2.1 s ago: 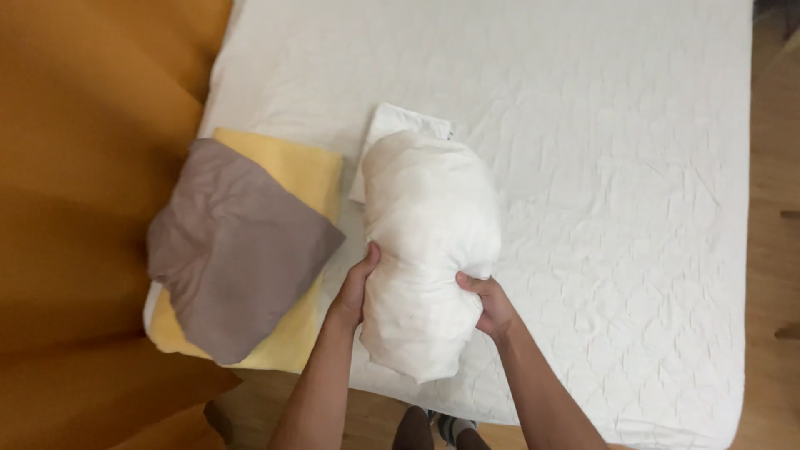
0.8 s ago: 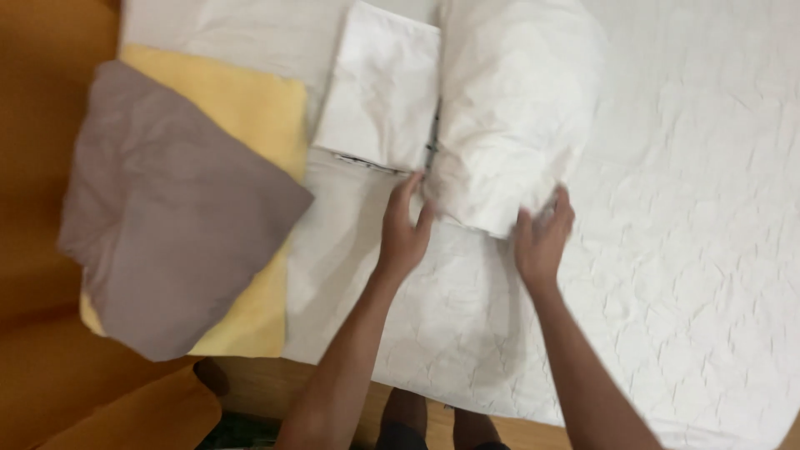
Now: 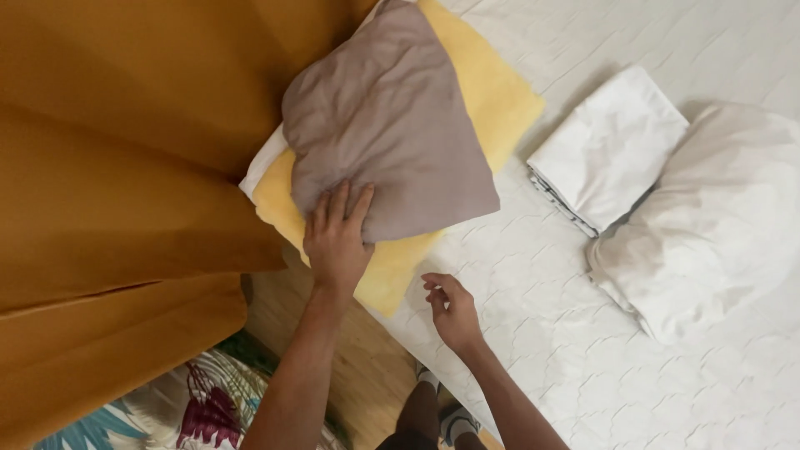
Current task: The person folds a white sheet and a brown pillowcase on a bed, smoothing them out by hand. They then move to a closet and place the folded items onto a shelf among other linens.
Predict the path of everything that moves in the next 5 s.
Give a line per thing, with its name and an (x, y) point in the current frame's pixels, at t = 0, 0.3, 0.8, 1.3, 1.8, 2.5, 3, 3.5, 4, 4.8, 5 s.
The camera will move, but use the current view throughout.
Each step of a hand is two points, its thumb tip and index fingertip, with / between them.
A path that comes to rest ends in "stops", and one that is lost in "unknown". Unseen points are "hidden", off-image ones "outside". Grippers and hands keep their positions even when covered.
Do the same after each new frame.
brown pillowcase: (385, 131) (393, 129) (629, 283) outside (620, 400) (611, 382) (604, 359) (742, 418) (729, 397) (708, 437) (756, 436)
left hand: (357, 235)/(367, 185) (355, 240)/(342, 179) (445, 424)/(413, 370) outside/(542, 432) (598, 406)/(558, 357) (612, 337)/(571, 298) (573, 337)/(521, 298) outside/(698, 397) (716, 390)/(656, 325) (652, 412)/(590, 352) (634, 403)/(595, 352)
right hand: (436, 295)/(425, 278) (429, 292)/(418, 276) (501, 289)/(493, 272) (696, 382)/(666, 343) outside (730, 441)/(754, 405) (775, 445)/(794, 431) (755, 427)/(701, 392) (732, 414)/(745, 400) (687, 441)/(667, 423) (713, 439)/(734, 423)

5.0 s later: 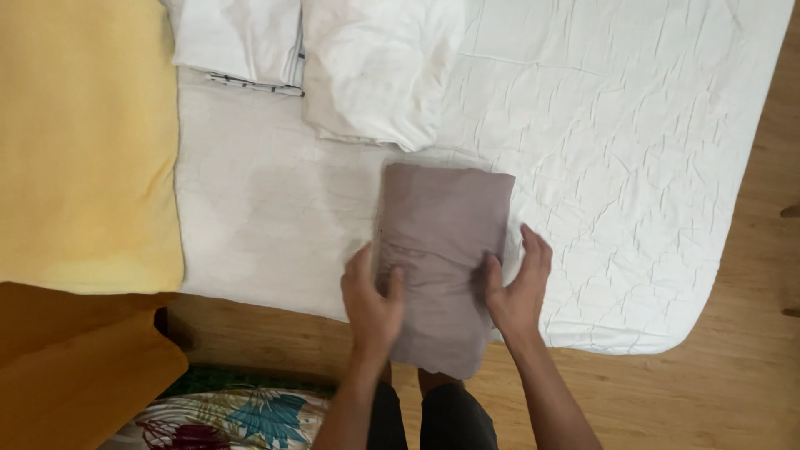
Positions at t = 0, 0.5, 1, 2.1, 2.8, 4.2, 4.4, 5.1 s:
brown pillowcase: (442, 265) (442, 265) (442, 265) (422, 347) outside outside outside hidden
left hand: (409, 269)/(371, 240) (468, 299)/(451, 262) (454, 292)/(442, 248) (357, 297)/(383, 270) outside/(664, 401) unknown
right hand: (487, 257)/(508, 228) (397, 201)/(385, 176) (451, 239)/(453, 204) (512, 306)/(482, 286) outside unknown

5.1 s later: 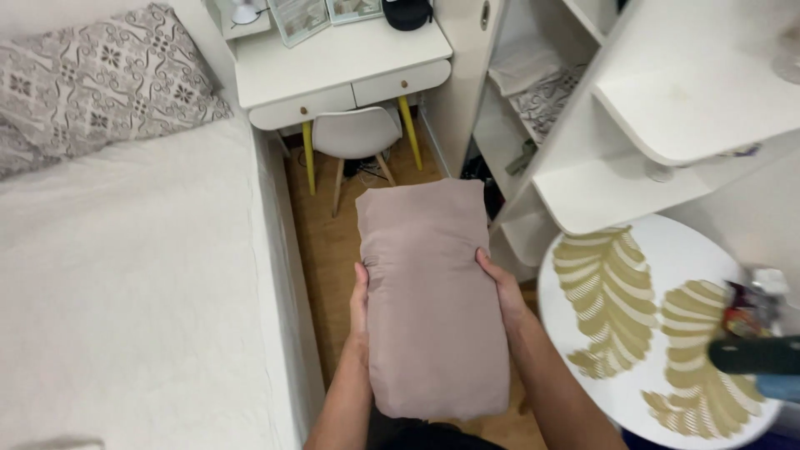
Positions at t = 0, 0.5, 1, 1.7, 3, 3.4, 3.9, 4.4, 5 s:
brown pillowcase: (431, 297) (380, 147) (392, 63) (446, 49) (453, 72) (407, 52) (337, 18) (321, 23) (338, 42)
left hand: (355, 263)/(398, 263) (328, 121)/(364, 136) (355, 42)/(381, 67) (440, 24)/(456, 63) (444, 55)/(450, 87) (389, 39)/(403, 61) (291, 27)/(324, 37) (292, 28)/(295, 48) (314, 56)/(303, 59)
right hand: (478, 249)/(465, 255) (425, 117)/(422, 140) (433, 46)/(424, 71) (487, 53)/(483, 77) (489, 84)/(483, 102) (446, 59)/(443, 75) (371, 23)/(371, 39) (345, 45)/(349, 50) (354, 65)/(363, 74)

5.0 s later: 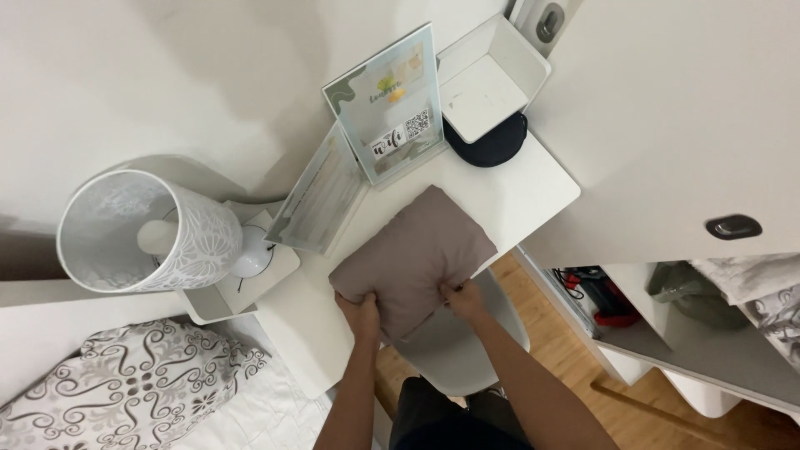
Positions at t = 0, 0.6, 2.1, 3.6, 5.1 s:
brown pillowcase: (412, 262) (343, 236) stops
small folded off-white cloth: (744, 275) (744, 275) (711, 260) outside outside
left hand: (372, 295)/(338, 283) (530, 289)/(525, 259) (712, 238)/(668, 200) outside outside
right hand: (440, 283)/(449, 282) (625, 318)/(616, 309) (742, 237)/(719, 228) outside outside

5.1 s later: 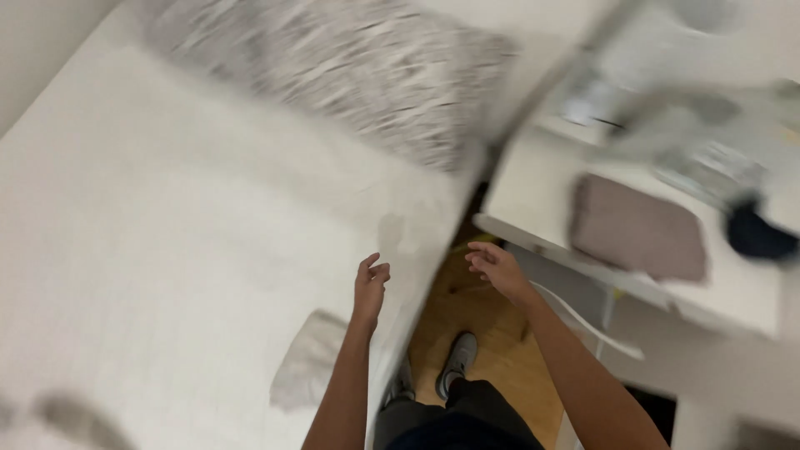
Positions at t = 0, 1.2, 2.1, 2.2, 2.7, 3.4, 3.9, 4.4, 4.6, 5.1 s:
swirl-patterned pillowcase: hidden outside outside outside outside outside (792, 372) (658, 271) (574, 269) (414, 348)
left hand: (388, 270)/(377, 258) outside outside outside outside outside (727, 318)/(705, 303) (591, 276)/(560, 236) (513, 278)/(502, 269) (380, 363)/(377, 361)
right hand: (473, 260)/(470, 248) outside outside outside outside outside (755, 372)/(732, 355) (635, 250)/(618, 244) (560, 238)/(549, 228) (398, 313)/(384, 310)

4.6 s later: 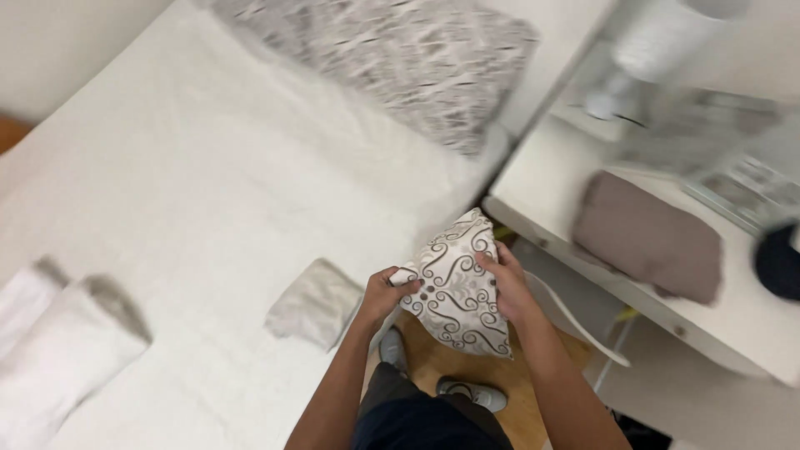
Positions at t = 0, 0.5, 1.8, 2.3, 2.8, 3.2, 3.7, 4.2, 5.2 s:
swirl-patterned pillowcase: (456, 285) (288, 340) (209, 391) (227, 354) hidden hidden hidden hidden hidden
left hand: (420, 290)/(418, 279) (281, 353)/(283, 350) (271, 383)/(239, 381) (367, 270)/(353, 246) (520, 363)/(532, 329) (653, 447)/(679, 429) outside/(773, 419) outside/(767, 433) (767, 415)/(768, 426)
right hand: (477, 255)/(476, 243) (306, 304)/(297, 299) (270, 362)/(250, 351) (411, 274)/(413, 264) (566, 400)/(573, 388) outside outside outside outside

